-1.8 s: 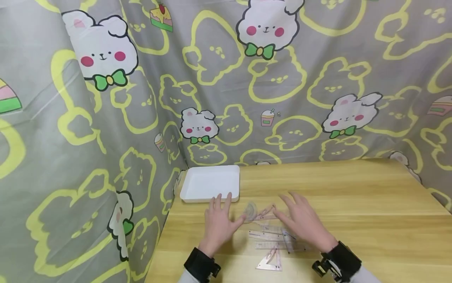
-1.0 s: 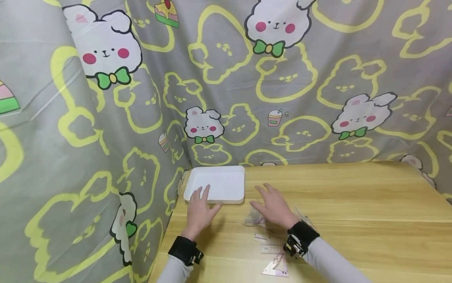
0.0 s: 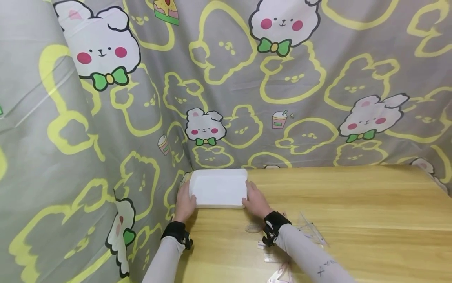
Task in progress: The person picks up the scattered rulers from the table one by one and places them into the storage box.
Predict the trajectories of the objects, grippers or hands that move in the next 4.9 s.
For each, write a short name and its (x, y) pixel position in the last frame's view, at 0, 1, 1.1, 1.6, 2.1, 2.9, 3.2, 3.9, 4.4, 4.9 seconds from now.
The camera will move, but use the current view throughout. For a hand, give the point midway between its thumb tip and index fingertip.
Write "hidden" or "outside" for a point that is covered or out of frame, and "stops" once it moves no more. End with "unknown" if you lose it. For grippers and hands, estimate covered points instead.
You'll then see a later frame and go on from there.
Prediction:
white plastic storage tray: (218, 188) (221, 189) (223, 189) (234, 190) (246, 188) (253, 188) (260, 189) (274, 191) (278, 190) (279, 189)
left hand: (195, 188) (195, 196) (197, 196) (206, 195) (219, 193) (226, 195) (231, 195) (245, 196) (250, 195) (250, 192)
right hand: (250, 189) (256, 191) (259, 192) (270, 191) (283, 191) (291, 190) (298, 191) (313, 193) (318, 193) (319, 191)

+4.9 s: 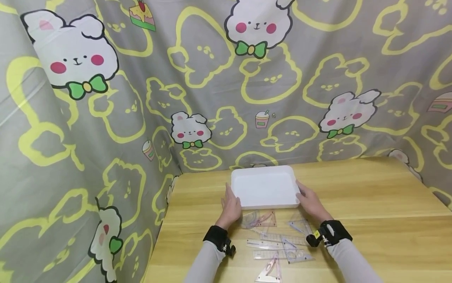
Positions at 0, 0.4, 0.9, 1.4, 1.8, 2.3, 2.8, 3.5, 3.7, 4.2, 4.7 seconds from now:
clear blue protractor: (249, 221) (249, 221) (249, 221) (249, 221) (246, 221) (247, 222) (247, 224) (249, 223) (253, 220) (262, 211) (270, 200)
left hand: (237, 192) (243, 201) (254, 217) (253, 220) (252, 224) (253, 227) (253, 228) (256, 222) (257, 216) (264, 208) (267, 198)
right hand: (303, 187) (293, 194) (275, 226) (264, 220) (258, 221) (256, 223) (256, 228) (259, 225) (262, 222) (270, 208) (276, 195)

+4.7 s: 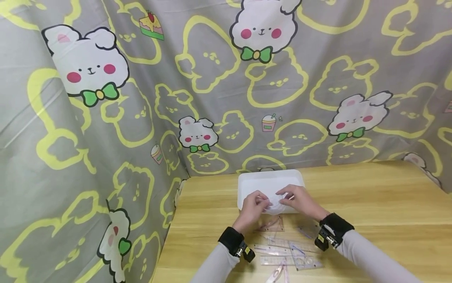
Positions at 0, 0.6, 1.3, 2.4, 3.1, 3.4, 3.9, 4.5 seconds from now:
clear blue protractor: (276, 204) (284, 200) (294, 197) stops
left hand: (274, 202) (284, 198) (293, 200) (295, 202) (285, 200) (278, 214) (274, 229) (275, 231)
right hand: (283, 199) (291, 192) (297, 194) (296, 195) (287, 193) (283, 211) (283, 225) (284, 230)

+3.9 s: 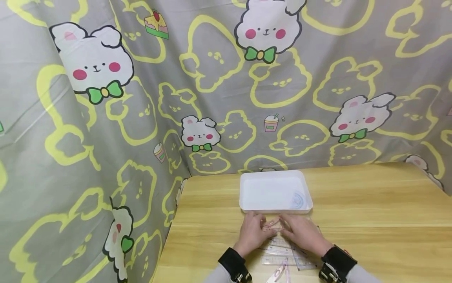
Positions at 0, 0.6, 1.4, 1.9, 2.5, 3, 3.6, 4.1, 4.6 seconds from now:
pink triangle ruler: (274, 226) (273, 227) (274, 226) (275, 217) (279, 202) (275, 195) (280, 201) stops
left hand: (276, 229) (277, 231) (277, 230) (276, 222) (275, 207) (273, 198) (277, 203) stops
right hand: (285, 225) (286, 230) (286, 230) (287, 220) (289, 198) (286, 188) (291, 194) (292, 198) (292, 198)

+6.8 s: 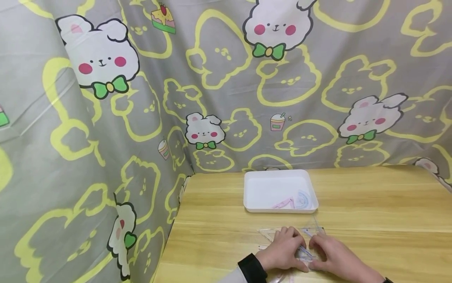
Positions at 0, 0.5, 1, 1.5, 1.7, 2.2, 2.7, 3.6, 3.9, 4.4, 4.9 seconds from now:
clear blue-marked triangle ruler: (305, 256) (304, 252) (303, 250) (299, 236) (297, 230) (293, 220) (284, 203) (276, 197) stops
left hand: (313, 262) (312, 257) (307, 253) (301, 237) (301, 232) (294, 220) (285, 200) (274, 192) (273, 195) (274, 196) (276, 196)
right hand: (313, 258) (314, 258) (316, 256) (305, 235) (301, 226) (295, 210) (296, 196) (290, 193) (289, 195) (289, 194) (294, 195)

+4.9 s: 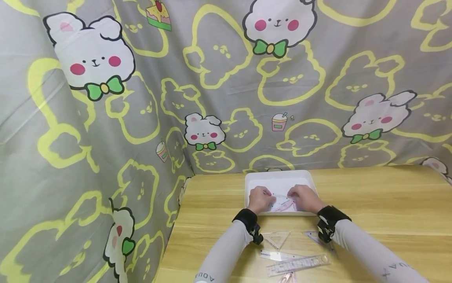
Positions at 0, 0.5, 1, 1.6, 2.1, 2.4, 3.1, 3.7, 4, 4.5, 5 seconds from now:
clear straight ruler: hidden hidden hidden (295, 261) (295, 260) (296, 261) (292, 249) (288, 234) (285, 219) (275, 201) (266, 195)
left hand: (279, 199) (278, 199) (280, 210) (291, 260) (292, 264) (293, 266) (287, 251) (283, 239) (283, 228) (276, 212) (269, 196)
right hand: (297, 197) (303, 195) (300, 216) (307, 256) (311, 262) (311, 263) (309, 246) (303, 220) (299, 203) (284, 202) (274, 193)

